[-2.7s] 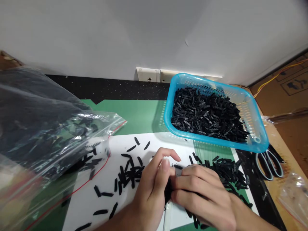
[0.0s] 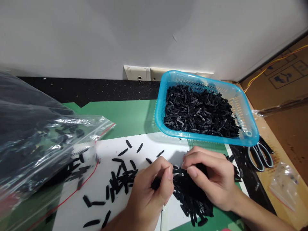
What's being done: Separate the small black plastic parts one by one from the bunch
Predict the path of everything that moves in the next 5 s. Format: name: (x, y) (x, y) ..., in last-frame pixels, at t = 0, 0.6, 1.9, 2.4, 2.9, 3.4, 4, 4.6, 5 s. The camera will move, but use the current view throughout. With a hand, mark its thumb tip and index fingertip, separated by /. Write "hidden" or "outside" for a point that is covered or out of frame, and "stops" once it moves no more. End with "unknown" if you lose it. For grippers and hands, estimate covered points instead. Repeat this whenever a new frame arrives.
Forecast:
bunch of small black plastic parts: (156, 184) (156, 183) (153, 184) (156, 184) (155, 183) (158, 197) (153, 193) (158, 196) (153, 188)
small black plastic part: (178, 171) (177, 172) (172, 174) (177, 168) (179, 168) hidden hidden hidden hidden
small black plastic part: hidden hidden hidden hidden hidden hidden hidden (168, 178) (171, 169)
left hand: (171, 165)/(168, 187) (171, 165)/(165, 193) (167, 164)/(162, 194) (170, 165)/(173, 176) (170, 166)/(172, 173) (161, 158)/(169, 169) (144, 156)/(164, 161) (164, 156)/(169, 170) (164, 162)/(165, 185)
right hand: (185, 169)/(186, 176) (184, 167)/(187, 181) (183, 179)/(173, 178) (179, 170)/(187, 172) (179, 171)/(179, 168) (196, 140)/(194, 133) (163, 188)/(155, 182) (175, 180)/(171, 182) (178, 170)/(175, 172)

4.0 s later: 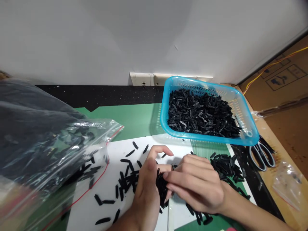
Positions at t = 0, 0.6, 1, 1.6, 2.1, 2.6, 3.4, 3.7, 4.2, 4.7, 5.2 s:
bunch of small black plastic parts: (162, 189) (166, 191) (161, 184) (162, 181) (162, 181) (162, 183) (163, 181) (164, 180) (165, 191) (166, 197) (163, 183)
small black plastic part: hidden (174, 175) (177, 167) (181, 164) (181, 163) (180, 163) (180, 161) (182, 161) (184, 167) stops
left hand: (152, 154)/(170, 160) (170, 155)/(174, 168) (171, 160)/(172, 182) (175, 162)/(178, 179) (173, 160)/(176, 174) (173, 158)/(175, 174) (175, 161)/(177, 170) (177, 162)/(177, 171) (156, 155)/(168, 155) (168, 159)/(177, 175) (174, 164)/(178, 177)
right hand: (171, 184)/(163, 179) (181, 176)/(178, 178) (183, 167)/(181, 169) (181, 167)/(180, 165) (185, 166)/(182, 165) (184, 166)/(181, 166) (183, 165)/(180, 162) (186, 165)/(183, 164) (190, 167)/(184, 165) (187, 167)/(189, 170) (183, 168)/(185, 170)

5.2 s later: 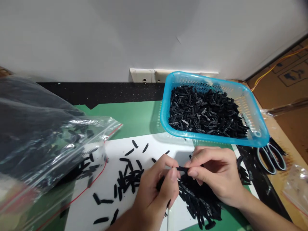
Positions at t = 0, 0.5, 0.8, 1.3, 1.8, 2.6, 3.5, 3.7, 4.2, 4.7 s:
bunch of small black plastic parts: (161, 185) (159, 183) (160, 183) (160, 184) (160, 187) (161, 191) (162, 194) (161, 192) (162, 194) (162, 180)
small black plastic part: hidden hidden hidden hidden hidden hidden hidden hidden (167, 211) (181, 169)
left hand: (174, 165)/(178, 179) (171, 160)/(176, 174) (173, 160)/(177, 181) (175, 158)/(175, 182) unknown
right hand: (183, 170)/(185, 172) (182, 166)/(182, 165) (182, 163)/(184, 171) (184, 163)/(187, 174) (213, 135)/(210, 137) (174, 194)/(166, 190) (167, 209)/(163, 198) (166, 208)/(159, 198) (173, 219)/(171, 209) (183, 169)/(186, 172)

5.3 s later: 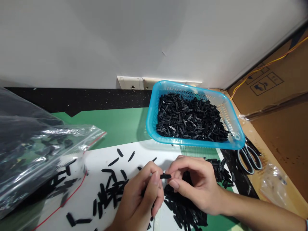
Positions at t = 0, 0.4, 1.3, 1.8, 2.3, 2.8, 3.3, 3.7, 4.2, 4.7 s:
bunch of small black plastic parts: (145, 192) (144, 194) (147, 194) (149, 204) (155, 205) (152, 212) (148, 194) (148, 192) stops
left hand: (159, 167)/(160, 193) (158, 168)/(160, 195) (161, 171)/(164, 191) (149, 163)/(159, 180) (153, 169)/(163, 181) (159, 170)/(165, 188) (164, 174)/(164, 188) (163, 172)/(163, 184) (161, 169)/(163, 182) (160, 169)/(163, 182)
right hand: (168, 184)/(166, 179) (168, 180)/(165, 180) (170, 177)/(169, 181) (180, 194)/(190, 201) (161, 212)/(158, 214) (173, 172)/(175, 176) (171, 172)/(171, 167) (170, 172)/(169, 171) stops

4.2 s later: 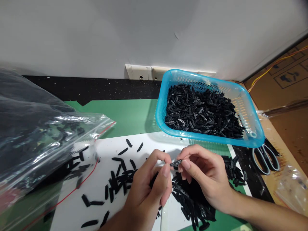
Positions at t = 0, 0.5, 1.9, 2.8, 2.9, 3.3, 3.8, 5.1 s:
bunch of small black plastic parts: (154, 182) (154, 182) (157, 182) (157, 192) (156, 191) (155, 193) (157, 193) (153, 180)
left hand: (169, 161)/(171, 173) (169, 160)/(171, 173) (173, 166)/(175, 176) (160, 155)/(170, 171) (157, 153)/(169, 168) (157, 155)/(169, 171) (159, 154)/(170, 171) (168, 161)/(170, 177)
right hand: (180, 164)/(178, 163) (180, 164)/(179, 164) (180, 167)/(177, 166) (213, 137)/(210, 129) (203, 151)/(196, 148) (164, 210)/(154, 215) (165, 210)/(159, 216) (178, 168)/(179, 165)

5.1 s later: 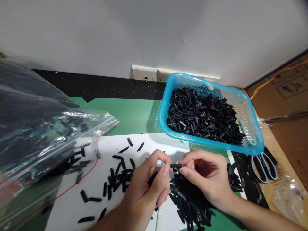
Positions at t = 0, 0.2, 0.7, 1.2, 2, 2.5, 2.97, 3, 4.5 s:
bunch of small black plastic parts: (153, 180) (153, 180) (154, 180) (155, 182) (155, 192) (155, 197) (152, 192) (152, 192) (154, 185)
left hand: (168, 162)/(169, 178) (167, 163)/(170, 176) (169, 163)/(172, 174) (166, 161)/(169, 179) (158, 153)/(165, 170) (157, 158)/(164, 172) (153, 156)/(160, 172) (153, 156)/(160, 172) (171, 174)/(171, 179)
right hand: (177, 170)/(178, 167) (178, 166)/(177, 165) (177, 167)/(176, 165) (176, 171)/(175, 168) (209, 139)/(208, 135) (166, 211)/(156, 211) (157, 213)/(157, 214) (158, 214)/(157, 214) (178, 168)/(178, 170)

